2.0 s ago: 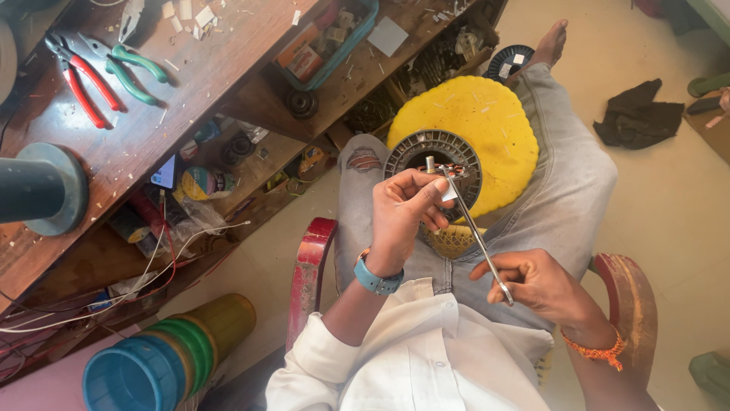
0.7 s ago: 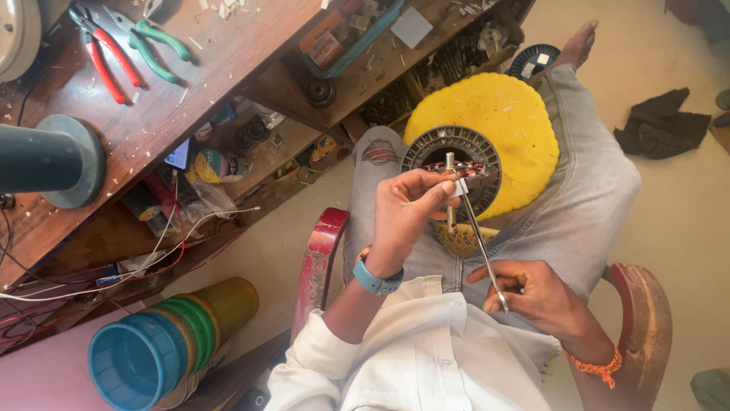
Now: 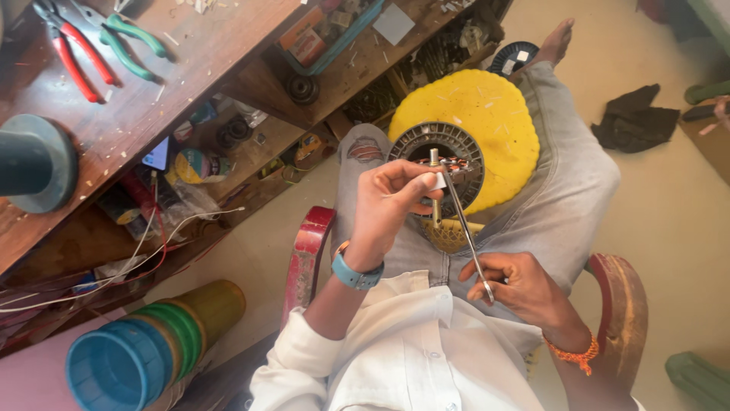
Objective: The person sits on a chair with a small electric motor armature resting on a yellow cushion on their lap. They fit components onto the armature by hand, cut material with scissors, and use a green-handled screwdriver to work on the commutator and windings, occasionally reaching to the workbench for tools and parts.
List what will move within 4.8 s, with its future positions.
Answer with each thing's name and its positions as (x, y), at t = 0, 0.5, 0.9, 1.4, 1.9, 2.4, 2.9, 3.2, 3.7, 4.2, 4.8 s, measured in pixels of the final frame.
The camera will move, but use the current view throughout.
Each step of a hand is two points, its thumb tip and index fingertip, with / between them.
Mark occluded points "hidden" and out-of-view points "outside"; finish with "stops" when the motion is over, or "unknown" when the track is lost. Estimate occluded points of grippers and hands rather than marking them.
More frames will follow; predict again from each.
steel scissors: (468, 232) (569, 44) outside outside stops
small white insulation paper piece: (438, 180) (393, 189) (408, 214) (413, 201) (435, 211) (423, 195) (422, 184) hidden hidden hidden hidden
left hand: (427, 175)/(433, 170) (387, 188)/(387, 188) (400, 214)/(399, 210) (409, 205)/(407, 203) (428, 211)/(434, 209) (415, 196)/(416, 196) (423, 190)/(420, 179) (434, 197)/(429, 183) (418, 194)/(420, 185) (425, 192)/(428, 189) (420, 195)/(414, 196)
right hand: (476, 292)/(470, 276) (560, 110)/(543, 72) outside (408, 210)/(405, 187) (441, 221)/(443, 212) (431, 199)/(432, 187) (433, 183)/(431, 180) (458, 173)/(462, 154) (436, 180)/(440, 167) (440, 192)/(445, 180) (438, 194)/(435, 181)

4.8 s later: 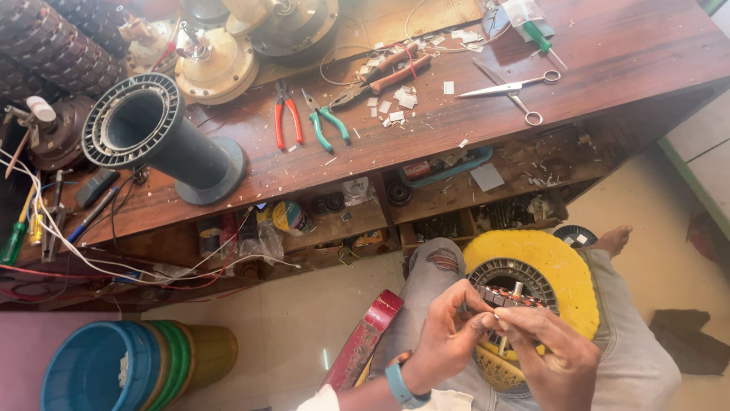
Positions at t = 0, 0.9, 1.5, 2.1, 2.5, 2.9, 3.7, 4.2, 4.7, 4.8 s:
small white insulation paper piece: hidden hidden hidden (474, 359) (534, 336) (512, 310) (532, 305) (539, 304) (543, 310) (542, 309)
copper-wound motor armature with shaft: (514, 301) (514, 301) (514, 301) (514, 301) (515, 303) (516, 283) (522, 290) stops
left hand: (493, 316)/(485, 315) (501, 341)/(500, 327) (458, 381)/(468, 360) (471, 366)/(476, 341) (495, 315)/(524, 282) (505, 301)/(524, 273) (521, 304)/(528, 284) (527, 307)/(533, 288) stops
right hand: (505, 323)/(507, 310) (507, 339)/(515, 331) (465, 375)/(464, 377) (482, 367)/(475, 362) (536, 334)/(542, 332) (517, 311)/(524, 309) (536, 305)/(546, 306) (546, 311)/(545, 303) (548, 314)/(552, 308) (547, 313)/(553, 309)

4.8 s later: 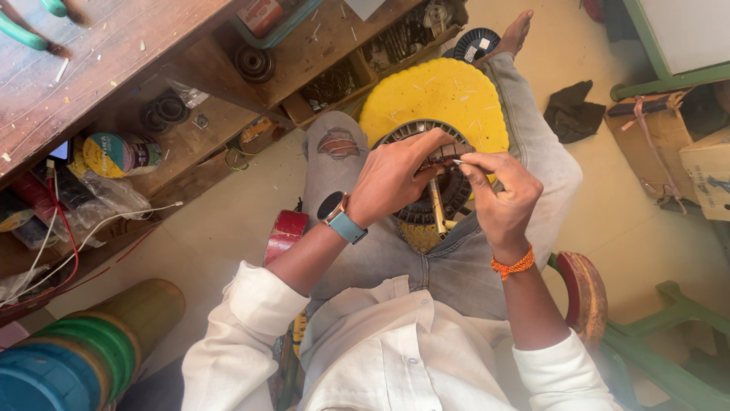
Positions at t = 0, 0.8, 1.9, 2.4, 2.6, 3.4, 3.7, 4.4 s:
small white insulation paper piece: (457, 162) (446, 173) hidden (433, 178) (429, 180) (426, 189) (425, 193) hidden
copper-wound motor armature with shaft: (439, 156) (440, 162) (443, 153) (436, 171) (431, 173) (427, 182) (425, 186) (424, 190)
left hand: (443, 172)/(449, 140) (435, 178)/(444, 158) (440, 168)/(443, 149) (428, 189)/(447, 158) (423, 196)/(431, 157) (426, 196)/(415, 172) (427, 199)/(411, 176) (424, 203)/(408, 182)
right hand: (463, 164)/(469, 158) (458, 177)/(458, 172) (463, 167)/(456, 159) (437, 181)/(461, 159) (430, 187)/(442, 152) (428, 192)/(435, 164) (425, 193)/(431, 169) (426, 198)/(430, 172)

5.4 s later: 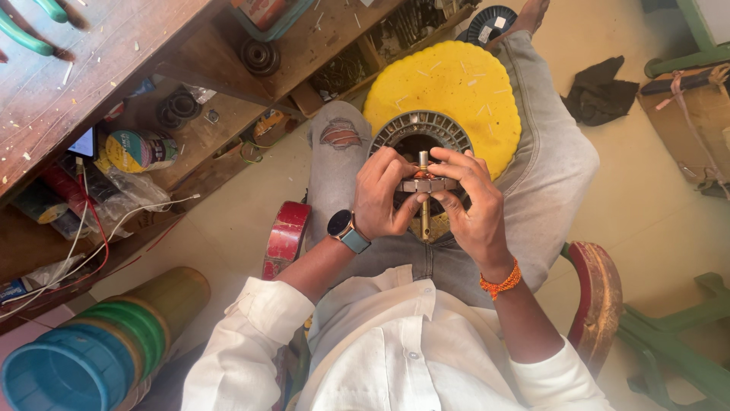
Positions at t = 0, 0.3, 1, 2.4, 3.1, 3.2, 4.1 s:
left hand: (427, 196)/(412, 174) (428, 186)/(416, 167) (414, 216)/(425, 190) (399, 221)/(434, 190) (416, 201)/(427, 171) (414, 203)/(427, 172) (426, 203)/(420, 178)
right hand: (428, 191)/(435, 167) (429, 181)/(438, 160) (449, 215)/(440, 178) (445, 214)/(441, 177) (433, 197)/(435, 166) stops

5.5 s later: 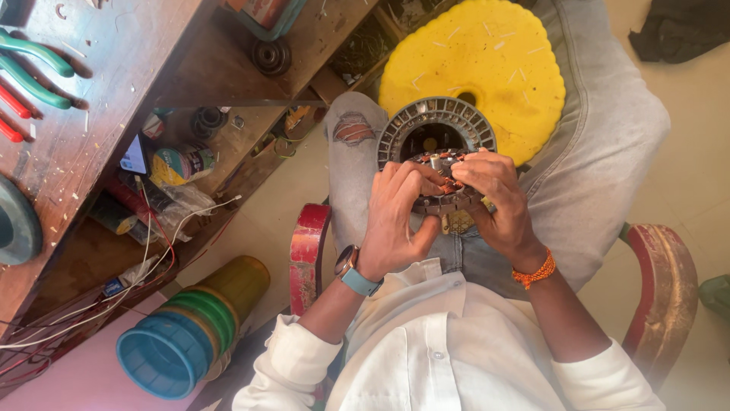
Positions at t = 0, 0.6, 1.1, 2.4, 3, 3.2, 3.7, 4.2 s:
copper-wound motor armature with shaft: (445, 185) (430, 180) (429, 175) (445, 195) (453, 191) (453, 187) (456, 188) (465, 177)
left hand: (430, 220)/(435, 194) (413, 201)/(431, 173) (420, 188)/(421, 164) (436, 214)/(432, 194) (449, 208)/(449, 188) (449, 205)/(448, 185) (421, 203)/(435, 180) (442, 194)/(450, 169)
right hand: (454, 198)/(457, 172) (446, 186)/(440, 164) (439, 178)/(436, 152) (458, 222)/(465, 185) (470, 202)/(478, 182) (468, 203)/(475, 177) (513, 204)/(502, 164) (522, 19)/(511, 9)

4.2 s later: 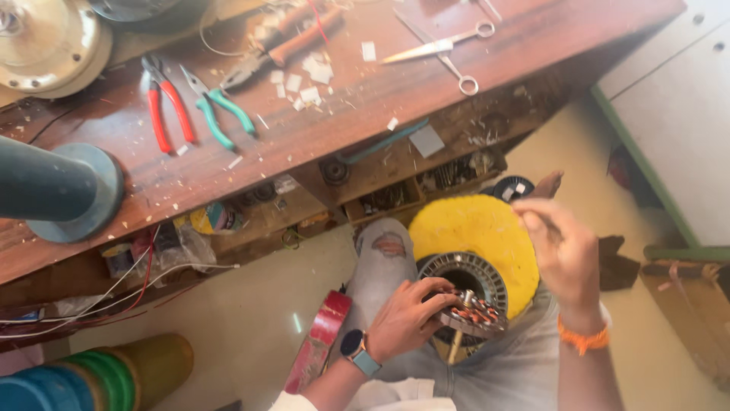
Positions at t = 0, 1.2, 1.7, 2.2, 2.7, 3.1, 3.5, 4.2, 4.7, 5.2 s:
copper-wound motor armature with shaft: (465, 313) (472, 300) (468, 284) stops
green-handled screwdriver: hidden (670, 283) (557, 350) (528, 305) (515, 310) (541, 321) (548, 318) (513, 310) (516, 323) (514, 318)
left hand: (441, 322)/(456, 302) (451, 312)/(467, 295) (460, 294)/(473, 271) (451, 297)/(465, 268) (470, 302)/(486, 278) (465, 300)/(481, 279) (453, 295)/(466, 275) (455, 296)/(467, 274) (465, 301)/(477, 277) (467, 291)/(482, 277)
right hand: (531, 219)/(523, 211) (638, 280)/(666, 258) (545, 349)/(561, 337) (515, 302)/(530, 289) (499, 309)/(514, 293) (524, 319)/(540, 307) (539, 318)/(553, 304) (499, 308)/(509, 299) (503, 312)/(516, 308) (489, 321)/(494, 298)

